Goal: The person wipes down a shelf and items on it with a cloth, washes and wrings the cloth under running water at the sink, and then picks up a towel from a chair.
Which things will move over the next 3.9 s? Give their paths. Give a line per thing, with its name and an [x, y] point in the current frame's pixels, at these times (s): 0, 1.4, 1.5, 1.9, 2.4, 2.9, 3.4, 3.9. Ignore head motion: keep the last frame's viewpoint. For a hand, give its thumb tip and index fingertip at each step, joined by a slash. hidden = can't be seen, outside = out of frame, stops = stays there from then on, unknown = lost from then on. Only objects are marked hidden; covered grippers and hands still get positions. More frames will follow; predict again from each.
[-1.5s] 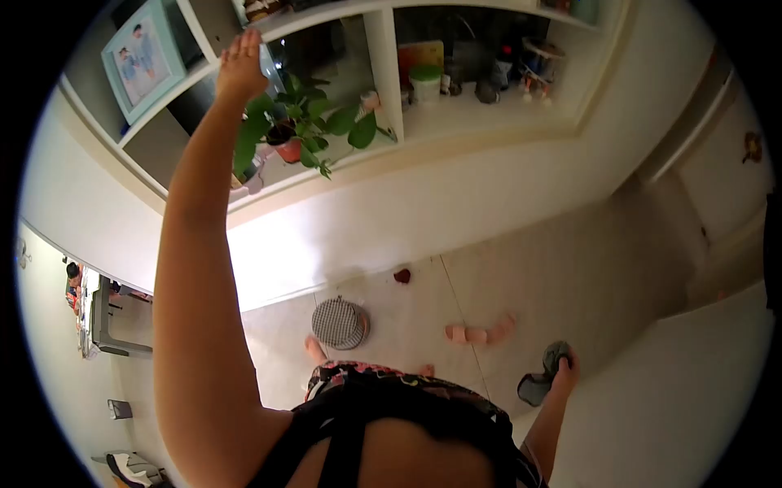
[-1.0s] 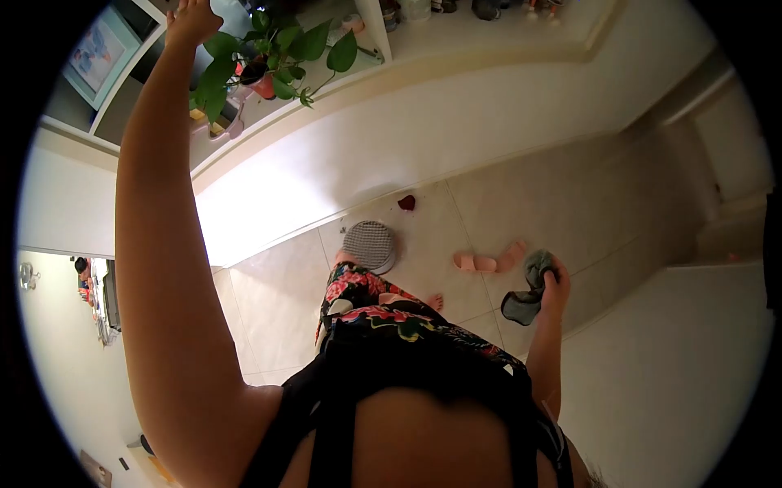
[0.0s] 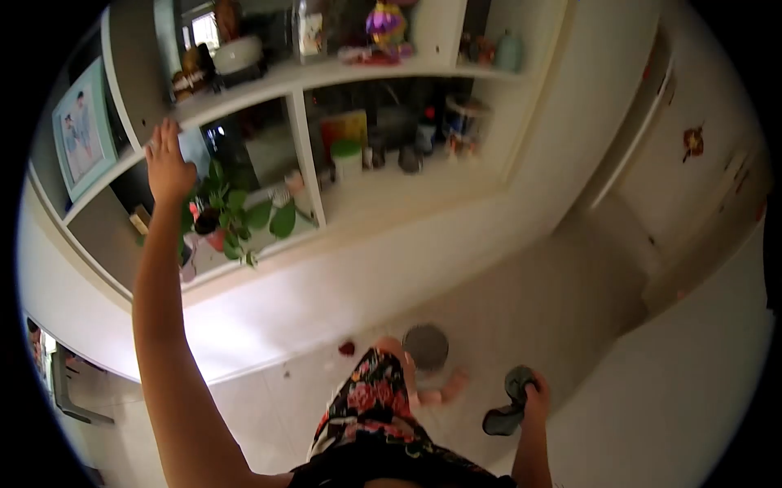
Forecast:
gray-green cleaning cloth: [511, 400] outside stops
left hand: [176, 158]/[174, 116] outside outside unknown
right hand: [527, 381]/[528, 368] outside outside stops

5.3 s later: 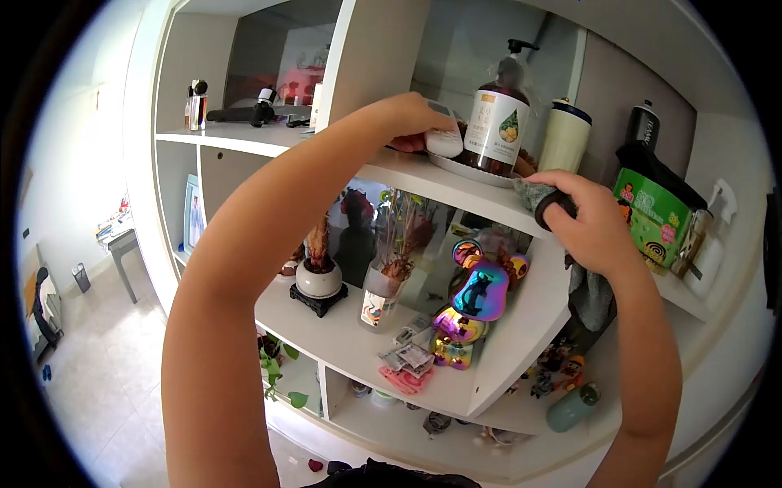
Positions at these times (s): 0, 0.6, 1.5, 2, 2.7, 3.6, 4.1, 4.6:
gray-green cleaning cloth: [565, 238] [550, 211] [548, 208] [550, 212] [556, 214] [554, 214] [417, 186] [415, 160]
white remote control: [442, 129] [322, 65] [277, 126] [280, 127] stops
gold ribbon spool: [404, 130] [404, 130] [404, 130] [404, 130] [405, 132] [394, 118] [390, 43] [377, 59]
left hand: [456, 124]/[430, 130] [298, 38]/[325, 42] [281, 109]/[274, 117] [404, 87]/[403, 80] [409, 112]/[409, 103] [421, 127]/[410, 89] [417, 47]/[390, 11] [400, 59]/[383, 27]
right hand: [553, 204]/[536, 183] [556, 206]/[533, 181] [557, 207]/[535, 182] [556, 208]/[536, 182] [560, 207]/[541, 181] [561, 209]/[540, 180] [386, 117]/[382, 109] [391, 139]/[397, 138]

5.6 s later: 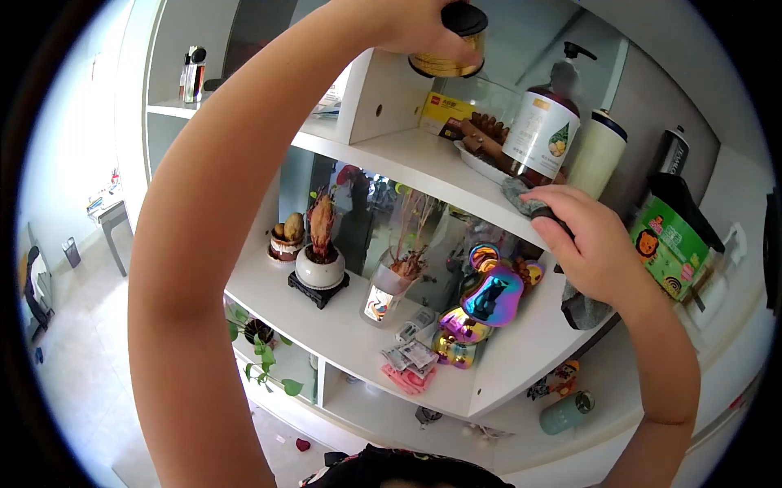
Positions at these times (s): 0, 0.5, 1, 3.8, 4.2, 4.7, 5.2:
gray-green cleaning cloth: [540, 213] [621, 316] [620, 284] [638, 374] [667, 350] [670, 310] [619, 270]
gold ribbon spool: [448, 44] [425, 126] hidden hidden hidden hidden hidden
white paper plate: [483, 166] [483, 166] [510, 178] [509, 154] [503, 167] [502, 173] [504, 179]
left hand: [476, 54]/[450, 4] [447, 127]/[446, 75] [501, 176]/[498, 158] [473, 172]/[480, 152] [487, 164]/[485, 153] stops
right hand: [541, 219]/[535, 199] [609, 238]/[605, 232] [621, 247]/[617, 230] [669, 318]/[664, 294] [684, 332]/[683, 306] [684, 287]/[681, 260] [582, 199]/[574, 188]

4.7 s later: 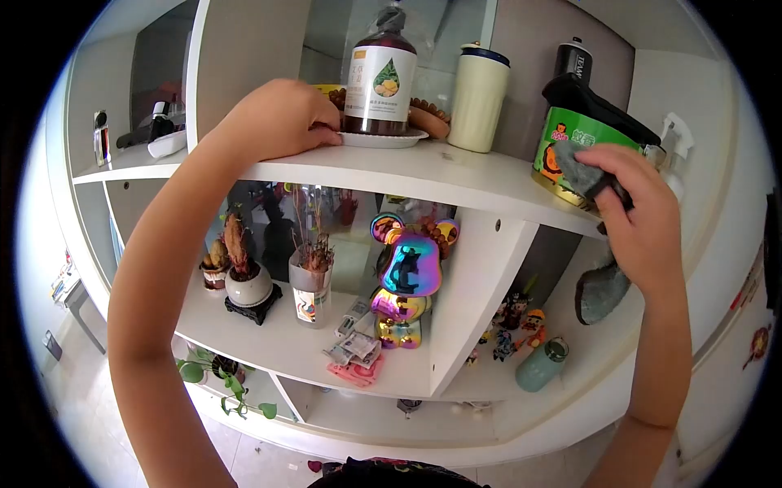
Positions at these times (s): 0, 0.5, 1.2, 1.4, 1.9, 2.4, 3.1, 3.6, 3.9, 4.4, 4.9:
gray-green cleaning cloth: [596, 220] [533, 198] [562, 241] [565, 247] [541, 198] [505, 169] [484, 156] [581, 315] [612, 345] [655, 345] [678, 290]
cream tumbler with dark lid: [478, 99] [478, 99] [477, 129] [482, 126] [488, 77] [495, 70] [492, 94] [485, 103] [475, 102] [475, 109] [475, 109]
green tub with black lid: [589, 140] [589, 140] [589, 140] [589, 140] [589, 140] [589, 140] [589, 140] [589, 140] [589, 140] [597, 161] [586, 155]
white paper plate: [381, 139] [379, 137] hidden hidden hidden hidden hidden hidden [397, 137] stops
brown pump bottle with white label: [380, 83] [381, 84] [382, 58] stops
left hand: [332, 136]/[326, 125] [333, 134]/[323, 125] [531, 72]/[512, 23] [523, 80]/[486, 29] [506, 53]/[465, 9] [513, 34]/outside [514, 75]/[475, 22] [511, 87]/[475, 38] [502, 87]/[462, 38] [616, 106]/[612, 83] [606, 149]/[598, 120]
right hand: [607, 185]/[588, 153] [464, 135]/[454, 128] [509, 158]/[498, 145] [509, 165]/[496, 156] [488, 158]/[485, 156] [441, 136]/[437, 133] [473, 162]/[454, 147] [609, 301]/[599, 301] [641, 338]/[632, 335] [676, 331]/[668, 323] [697, 249]/[692, 235]

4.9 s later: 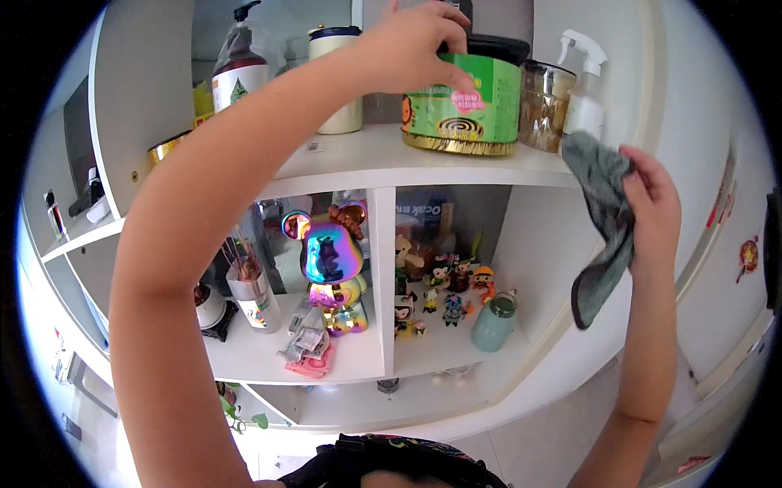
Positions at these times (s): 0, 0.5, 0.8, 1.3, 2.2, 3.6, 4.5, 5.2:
gray-green cleaning cloth: [605, 220] [557, 197] [481, 150] [428, 135] [562, 195] [504, 160] [623, 172] [593, 176]
green tub with black lid: [462, 100] [382, 56] [376, 51] [400, 54] [391, 101] [404, 75] stops
white spray bottle: [585, 98] [585, 98] [585, 98] [585, 98] [585, 98] [585, 98] [544, 93] [493, 86]
left hand: [462, 86]/[448, 59] [383, 33]/[360, 4] [376, 15]/outside [405, 29]/outside [386, 89]/[375, 64] [480, 29]/[470, 23] [550, 116]/[558, 131] [484, 108]/[499, 117]
right hand: [618, 167]/[609, 153] [479, 139]/[477, 126] [408, 132]/[400, 120] [411, 143]/[403, 136] [497, 131]/[498, 129] [523, 206]/[526, 193] [614, 111]/[618, 105] [553, 125]/[548, 109]

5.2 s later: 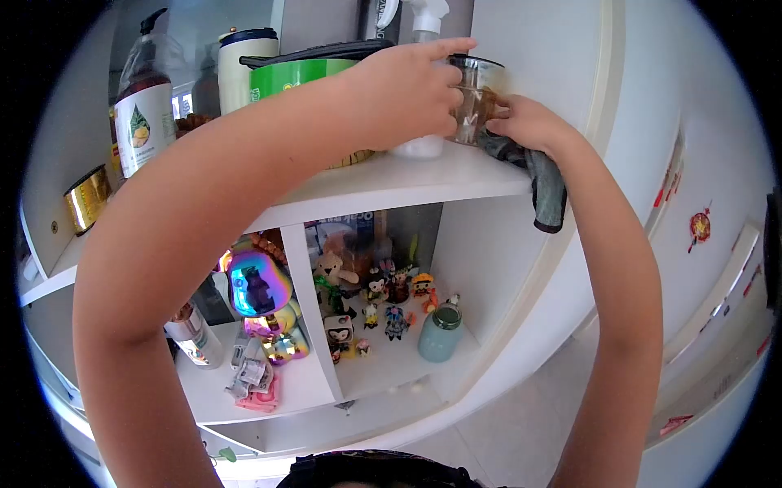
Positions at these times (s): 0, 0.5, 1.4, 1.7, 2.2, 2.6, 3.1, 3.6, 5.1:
gray-green cleaning cloth: [538, 177] [519, 154] [531, 160] [507, 152] [494, 152] [521, 230] [541, 36] [523, 40] [632, 26]
white spray bottle: [422, 85] [426, 77] [422, 37] [416, 36] [423, 39] [446, 44] [443, 58] [440, 79] [440, 79]
amber glass cup: [477, 98] [466, 95] [456, 74] stops
left hand: [410, 112]/[429, 120] [409, 117]/[432, 122] [408, 139]/[429, 133] [410, 139]/[426, 136] [410, 123]/[434, 117] [449, 118]/[460, 116] [481, 142]/[490, 135] [385, 231]/[427, 180] [391, 231]/[424, 189]
right hand: [492, 124]/[486, 106] [487, 118]/[481, 101] [489, 139]/[476, 133] [475, 128]/[465, 125] [494, 154]/[479, 147] [533, 229]/[532, 219] [557, 45]/[551, 37] [543, 53]/[535, 50] [626, 0]/outside

